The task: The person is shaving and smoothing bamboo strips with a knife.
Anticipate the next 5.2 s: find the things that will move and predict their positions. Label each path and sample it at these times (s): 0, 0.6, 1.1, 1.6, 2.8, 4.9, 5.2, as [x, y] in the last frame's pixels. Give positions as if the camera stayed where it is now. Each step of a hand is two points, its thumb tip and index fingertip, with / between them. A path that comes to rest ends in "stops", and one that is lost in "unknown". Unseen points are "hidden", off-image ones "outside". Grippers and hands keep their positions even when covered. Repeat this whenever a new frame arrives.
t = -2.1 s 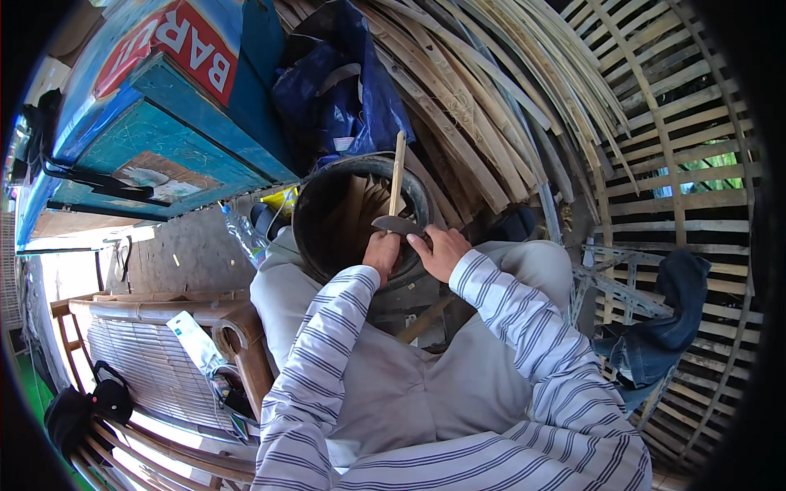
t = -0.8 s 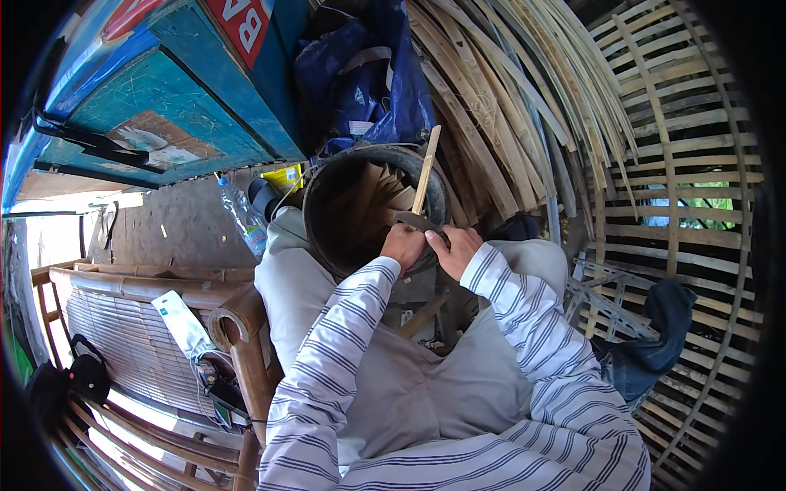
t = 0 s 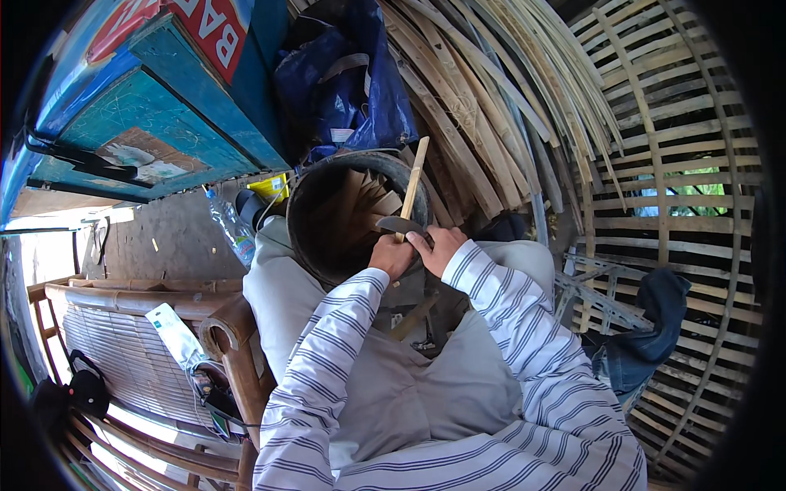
curved-blade knife: [410, 228] [429, 177] [456, 146] [411, 215] [411, 210] [419, 196] [447, 164]
short flat bamboo strip: [413, 189] [412, 202] [408, 202] [409, 199] [409, 191] [411, 203] [415, 217]
left hand: [412, 236]/[403, 244] [411, 256]/[411, 262] [412, 256]/[404, 261] [405, 236]/[409, 253] [411, 230]/[416, 242] [399, 245]/[393, 255] [400, 264]/[395, 268]
right hand: [411, 235]/[430, 237] [431, 176]/[447, 189] [456, 150]/[460, 170] [415, 222]/[432, 221] [412, 214]/[433, 214] [422, 203]/[440, 203] [454, 176]/[467, 180]

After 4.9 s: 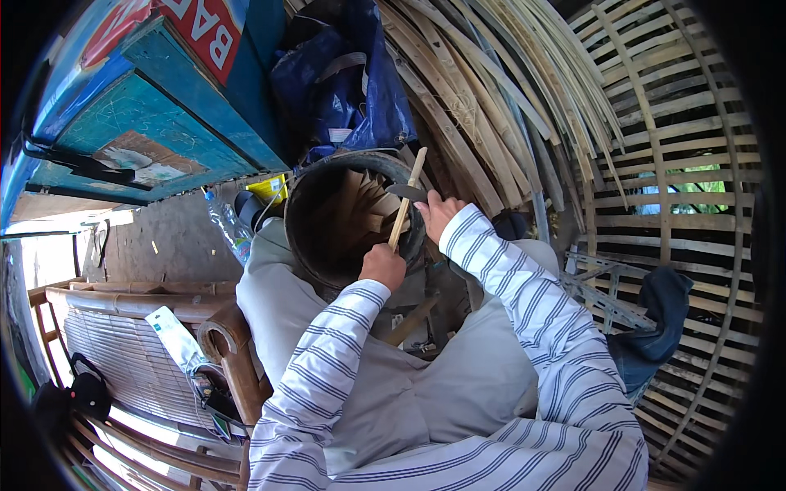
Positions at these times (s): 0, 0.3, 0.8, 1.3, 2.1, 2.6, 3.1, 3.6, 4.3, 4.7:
curved-blade knife: [415, 195] [443, 162] [479, 152] [500, 185] [507, 186] [514, 176] [514, 170] [502, 180] [600, 239] [491, 383]
short flat bamboo strip: [407, 203] [412, 216] [387, 184] [328, 231] [351, 195] [348, 198] [348, 198] hidden hidden hidden
left hand: [395, 245]/[390, 256] [397, 264]/[392, 268] [390, 234]/[382, 239] [339, 286]/[343, 271] [364, 183]/[367, 201] [387, 202]/[387, 189] [374, 211]/[368, 211] [407, 185]/[394, 179] [351, 254]/[352, 267] [323, 237]/[330, 253]
right hand: [418, 202]/[436, 202] [450, 174]/[464, 178] [481, 151]/[464, 167] [502, 179]/[483, 193] [502, 170]/[495, 185] [511, 158]/[505, 169] [514, 152]/[508, 161] [511, 164]/[506, 172] [578, 237]/[585, 231] [483, 387]/[485, 386]

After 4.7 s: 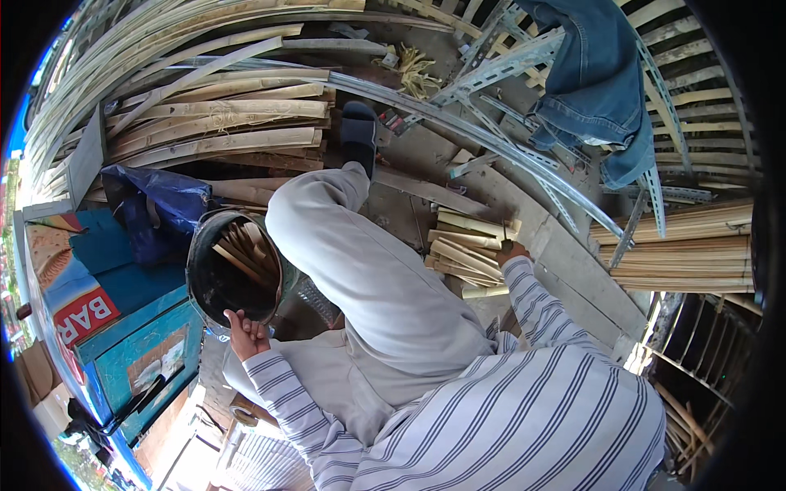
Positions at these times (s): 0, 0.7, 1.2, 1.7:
curved-blade knife: [506, 239] [495, 267] [465, 254] [449, 254]
left hand: [223, 312]/[239, 312] [241, 311]/[247, 307] [250, 319]/[250, 313] [261, 318]/[259, 313]
right hand: [499, 252]/[505, 246] [486, 281]/[495, 270] [466, 267]/[473, 258] [466, 273]/[470, 256]

